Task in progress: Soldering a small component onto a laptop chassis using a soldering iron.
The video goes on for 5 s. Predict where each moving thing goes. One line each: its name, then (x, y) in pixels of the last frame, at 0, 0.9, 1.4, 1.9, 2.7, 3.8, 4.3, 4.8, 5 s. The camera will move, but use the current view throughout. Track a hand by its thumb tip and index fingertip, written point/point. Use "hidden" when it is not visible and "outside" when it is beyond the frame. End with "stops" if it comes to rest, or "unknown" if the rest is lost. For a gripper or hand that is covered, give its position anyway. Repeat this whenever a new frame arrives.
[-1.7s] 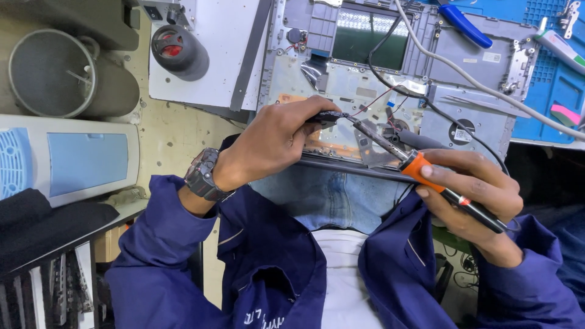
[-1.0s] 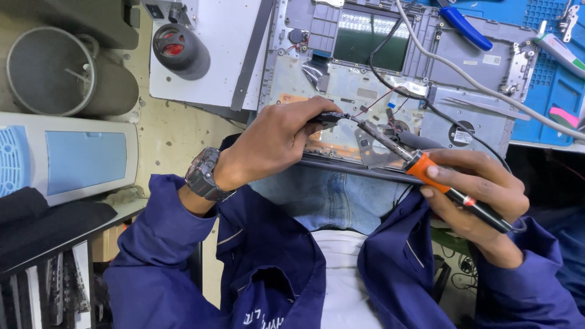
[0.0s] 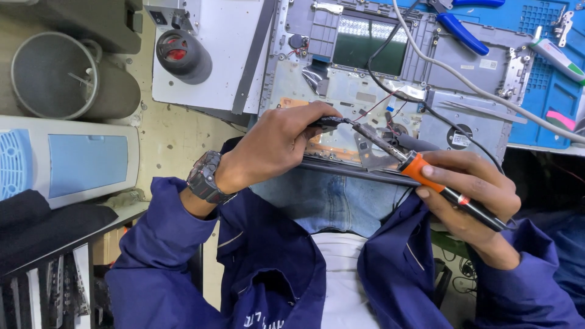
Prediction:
orange and black soldering iron: (421, 171) (425, 172) (423, 170) (423, 171) (424, 169) (422, 169) (424, 170) (439, 167) (450, 172)
right hand: (420, 187)/(425, 170) (426, 190)/(430, 170) (425, 187)/(428, 167) (424, 189)/(431, 169) (424, 185)/(432, 167) (422, 184)/(430, 165) (425, 185)/(432, 167) (437, 186)/(449, 164) (452, 189)/(462, 167)

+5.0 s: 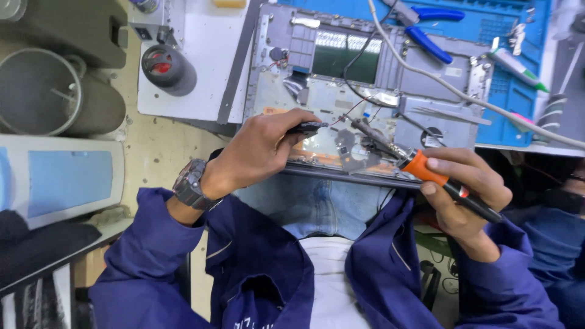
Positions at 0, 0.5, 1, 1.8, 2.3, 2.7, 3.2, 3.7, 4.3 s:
orange and black soldering iron: (423, 168) (527, 130) (516, 131) (391, 169) (430, 175) (422, 171) (429, 173) (440, 180) (446, 179)
small black wired speaker component: (306, 127) (306, 129) (294, 116) (306, 122) (300, 118) (301, 119) (301, 124) (296, 125) (304, 132)
left hand: (292, 135)/(318, 122) (295, 139)/(319, 120) (283, 127)/(307, 107) (284, 129)/(323, 100) (299, 128)/(317, 108) (309, 132)/(317, 108) (308, 135)/(310, 109) (307, 134)/(290, 125) (319, 149)/(294, 137)
right hand: (425, 183)/(433, 163) (547, 138)/(551, 127) (533, 138)/(537, 122) (391, 187)/(393, 168) (437, 186)/(438, 167) (454, 207)/(425, 170) (458, 204)/(433, 170) (429, 188)/(436, 179) (427, 194)/(431, 171)

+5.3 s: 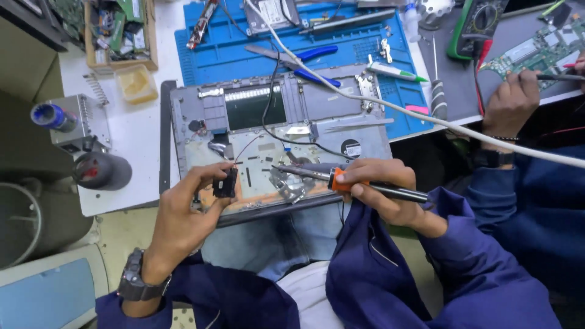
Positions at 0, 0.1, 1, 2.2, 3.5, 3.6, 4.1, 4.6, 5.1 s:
orange and black soldering iron: (343, 181) (342, 181) (349, 180) (341, 186) (301, 202) (304, 202) (302, 199) stops
left hand: (235, 199)/(229, 172) (234, 201)/(228, 171) (232, 194)/(226, 166) (222, 182)/(232, 169) stops
right hand: (353, 185)/(337, 179) (354, 184)/(338, 179) (362, 184)/(342, 178) (343, 208)/(332, 186) (303, 215)/(295, 198) (306, 213)/(298, 196) (306, 211)/(295, 193) stops

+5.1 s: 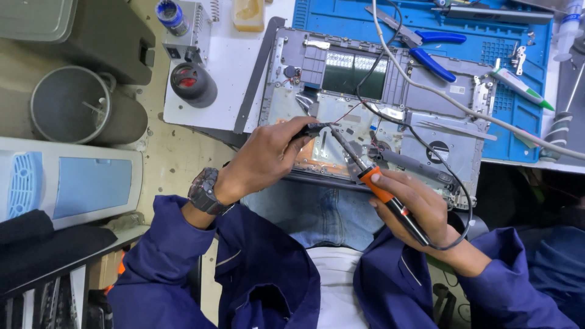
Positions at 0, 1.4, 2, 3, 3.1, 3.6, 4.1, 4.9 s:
orange and black soldering iron: (376, 183) (388, 189) (381, 195) (385, 196) (381, 196) (371, 190) (369, 193) (367, 195)
small black wired speaker component: (310, 130) (308, 145) (306, 143) (306, 149) stops
left hand: (306, 137)/(319, 125) (315, 163)/(314, 134) (314, 163)/(317, 126) (314, 168)/(314, 131) (316, 166)/(313, 131) (316, 169)/(308, 132) (315, 167)/(309, 133) (318, 173)/(310, 136)
right hand: (373, 199)/(372, 175) (385, 204)/(382, 179) (375, 213)/(375, 188) (383, 212)/(386, 185) (378, 211)/(379, 187) (371, 206)/(368, 182) (372, 209)/(368, 186) (369, 211)/(365, 189)

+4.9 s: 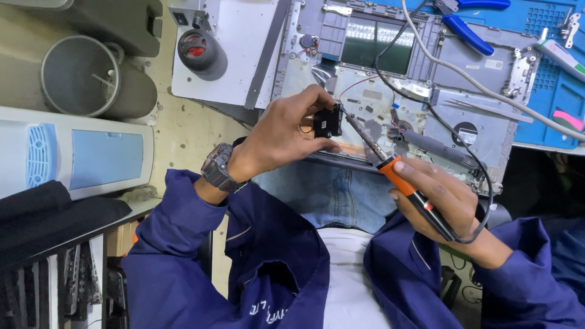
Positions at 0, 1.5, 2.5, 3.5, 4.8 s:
orange and black soldering iron: (395, 174) (396, 174) (398, 175) (419, 169) (430, 171)
small black wired speaker component: (327, 122) (328, 122) (328, 120) (329, 115) (316, 107)
left hand: (341, 149)/(334, 108) (340, 146)/(334, 107) (337, 145)/(334, 106) (339, 135)/(338, 102) (340, 115)/(329, 98)
right hand: (395, 191)/(394, 167) (396, 191)/(395, 168) (397, 190)/(396, 167) (415, 188)/(428, 161) (425, 192)/(437, 163)

